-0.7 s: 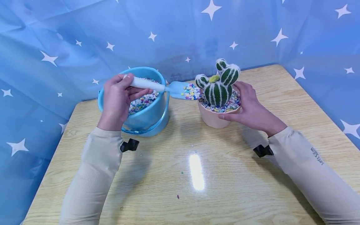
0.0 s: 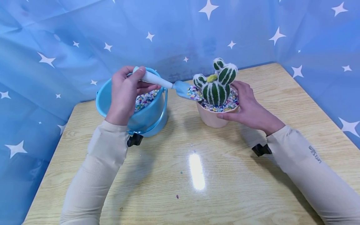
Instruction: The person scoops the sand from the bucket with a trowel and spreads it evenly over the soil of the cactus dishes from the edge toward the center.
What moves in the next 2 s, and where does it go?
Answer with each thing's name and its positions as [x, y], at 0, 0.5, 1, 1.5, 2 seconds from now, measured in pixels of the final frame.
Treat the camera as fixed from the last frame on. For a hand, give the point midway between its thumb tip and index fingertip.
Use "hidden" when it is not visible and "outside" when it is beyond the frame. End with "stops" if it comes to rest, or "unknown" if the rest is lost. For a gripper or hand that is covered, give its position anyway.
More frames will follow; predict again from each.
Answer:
light blue trowel with white handle: [170, 85] [172, 82] [173, 81] [98, 71] [89, 82]
left hand: [149, 68] [154, 63] [155, 58] [59, 47] [63, 53]

